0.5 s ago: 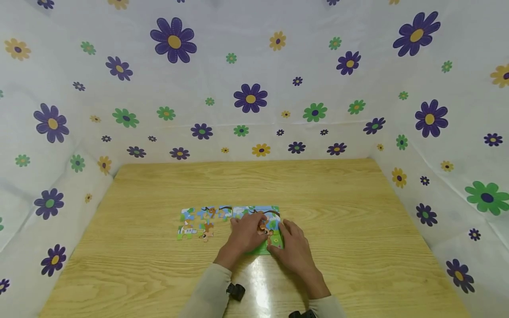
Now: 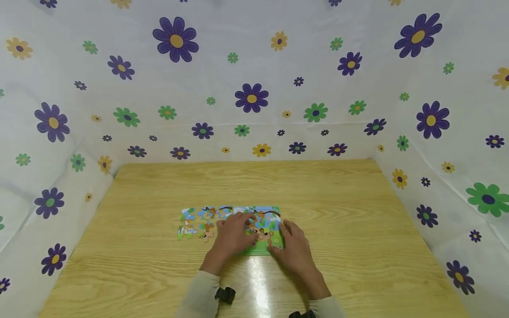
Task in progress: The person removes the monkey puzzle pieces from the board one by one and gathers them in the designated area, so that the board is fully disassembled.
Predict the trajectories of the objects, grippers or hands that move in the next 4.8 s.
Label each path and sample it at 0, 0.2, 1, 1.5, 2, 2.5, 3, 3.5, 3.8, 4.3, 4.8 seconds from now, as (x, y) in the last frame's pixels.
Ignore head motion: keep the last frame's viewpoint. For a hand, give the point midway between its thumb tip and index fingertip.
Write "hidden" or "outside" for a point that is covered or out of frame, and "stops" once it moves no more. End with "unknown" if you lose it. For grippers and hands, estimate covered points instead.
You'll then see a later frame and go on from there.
blue and green puzzle edge piece with tree: (259, 223) (253, 224) (232, 222) (227, 225) stops
left hand: (259, 224) (253, 225) (233, 222) (225, 223) (223, 224) (229, 225) (247, 235) stops

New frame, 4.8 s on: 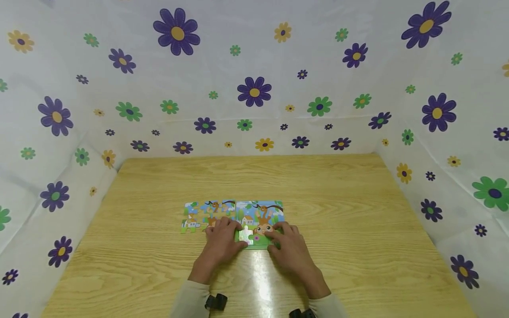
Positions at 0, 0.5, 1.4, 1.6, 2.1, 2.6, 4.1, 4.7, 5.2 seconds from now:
green puzzle corner piece with two flowers: (245, 235) (245, 236) (232, 235) (225, 235) (213, 237) (195, 246) hidden (185, 247) (185, 247)
left hand: (247, 233) (248, 233) (232, 232) (226, 232) (214, 236) (197, 243) (223, 235) (241, 235) (253, 233)

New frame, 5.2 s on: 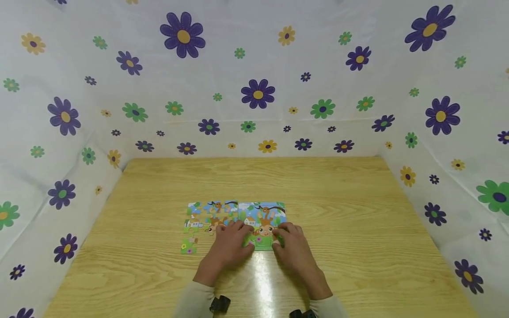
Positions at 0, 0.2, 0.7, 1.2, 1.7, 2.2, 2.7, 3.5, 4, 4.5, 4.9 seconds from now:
green puzzle edge piece with pink flower: (262, 241) (262, 241) (262, 240) (262, 239) (262, 239) (255, 238) (245, 238) (226, 244) (212, 245) stops
left hand: (255, 234) (258, 235) (259, 236) (259, 236) (260, 234) (253, 234) (244, 234) (226, 241) (212, 241) (209, 240) (220, 236)

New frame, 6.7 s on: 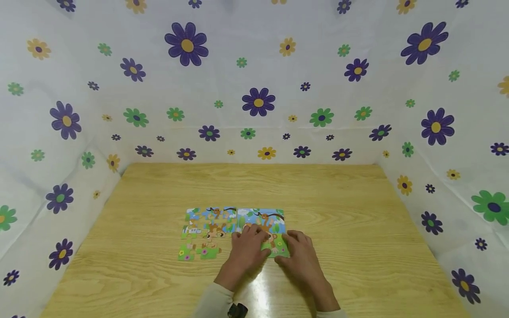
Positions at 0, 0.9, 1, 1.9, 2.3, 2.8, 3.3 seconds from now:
green puzzle corner piece with yellow flower: (278, 246) (277, 245) (276, 244) (251, 241) (239, 242) (230, 246) (227, 248)
left hand: (271, 239) (273, 241) (274, 240) (252, 238) (240, 240) (231, 243) (226, 245)

